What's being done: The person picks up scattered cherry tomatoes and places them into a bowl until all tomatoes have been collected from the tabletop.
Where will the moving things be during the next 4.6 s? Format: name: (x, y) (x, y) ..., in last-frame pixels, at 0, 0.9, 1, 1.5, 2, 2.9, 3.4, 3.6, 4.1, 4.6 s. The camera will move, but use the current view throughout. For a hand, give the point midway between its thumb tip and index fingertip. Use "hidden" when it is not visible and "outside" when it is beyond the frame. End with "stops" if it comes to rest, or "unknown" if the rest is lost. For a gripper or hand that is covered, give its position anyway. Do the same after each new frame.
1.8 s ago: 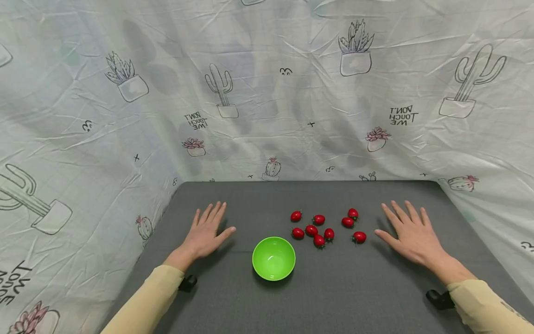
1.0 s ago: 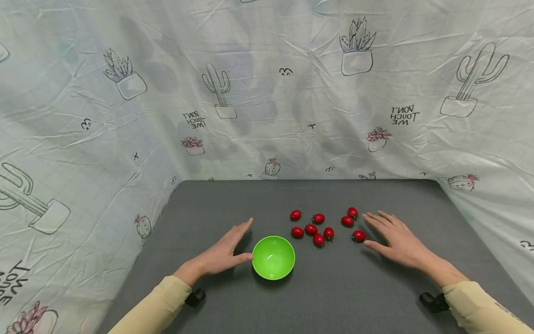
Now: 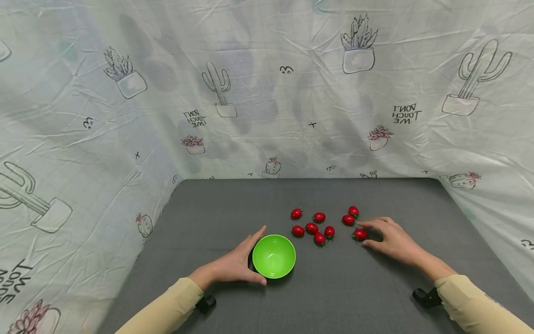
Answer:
red cherry tomato: (360, 235) (361, 235) (360, 235) (361, 236) (358, 230) (329, 228) (308, 234) (299, 237) (281, 248) (278, 251)
right hand: (361, 235) (359, 235) (359, 235) (359, 236) (356, 232) (328, 231) (304, 238) (296, 240) (279, 252) (275, 255)

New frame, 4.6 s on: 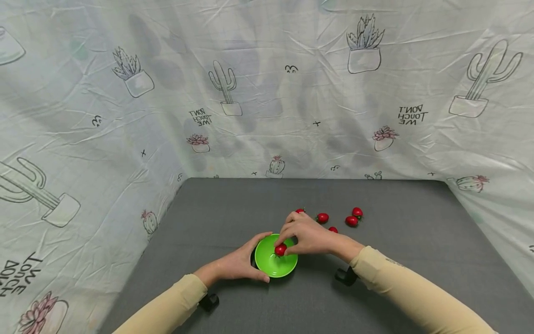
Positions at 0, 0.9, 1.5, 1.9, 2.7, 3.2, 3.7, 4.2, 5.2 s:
right hand: (277, 254) (281, 252) (291, 245) (303, 236) (344, 210) (358, 205) (360, 211) (358, 213) (362, 217)

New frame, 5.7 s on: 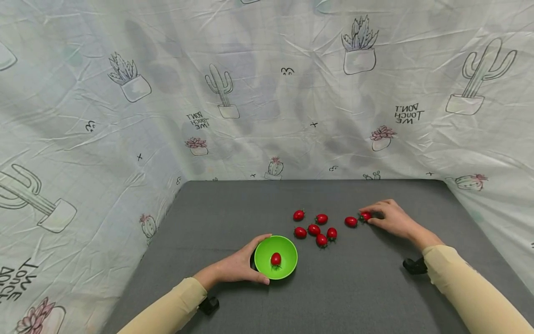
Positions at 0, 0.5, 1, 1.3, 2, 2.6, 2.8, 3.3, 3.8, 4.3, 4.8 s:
red cherry tomato: (365, 216) (368, 214) (364, 209) (356, 209) (333, 214) (313, 220) (308, 225) (297, 233) (290, 241) (287, 249) (287, 252)
right hand: (364, 217) (366, 215) (361, 210) (354, 211) (331, 216) (312, 225) (306, 228) (295, 236) (288, 245) (286, 252) (284, 256)

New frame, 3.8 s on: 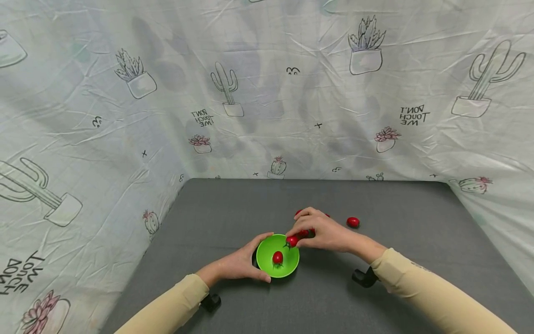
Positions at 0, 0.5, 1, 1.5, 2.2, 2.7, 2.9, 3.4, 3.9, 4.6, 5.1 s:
red cherry tomato: (292, 240) (289, 248) (289, 252) (284, 258) stops
right hand: (290, 244) (288, 252) (286, 255) (287, 255) (297, 246) (316, 235) (323, 229) (340, 221) (351, 219) stops

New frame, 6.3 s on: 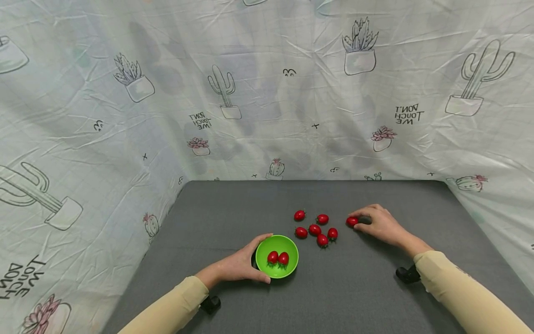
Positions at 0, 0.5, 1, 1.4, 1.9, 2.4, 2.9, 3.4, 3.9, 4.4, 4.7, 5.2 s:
red cherry tomato: (353, 222) (349, 215) (336, 215) (323, 220) (309, 225) (297, 229) (289, 234) (286, 238) (282, 241) (276, 253) stops
right hand: (352, 222) (348, 216) (336, 218) (322, 224) (307, 228) (296, 232) (288, 237) (283, 242) (280, 245) (281, 244) (286, 240) (304, 224)

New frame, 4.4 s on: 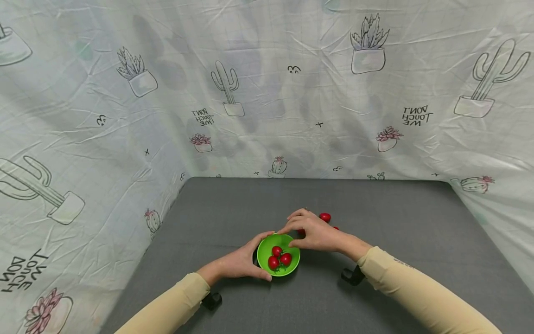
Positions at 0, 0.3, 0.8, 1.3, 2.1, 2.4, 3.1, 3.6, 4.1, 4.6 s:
right hand: (282, 243) (287, 239) (305, 224) (317, 215) (324, 209) (325, 209) (325, 215) (324, 217) stops

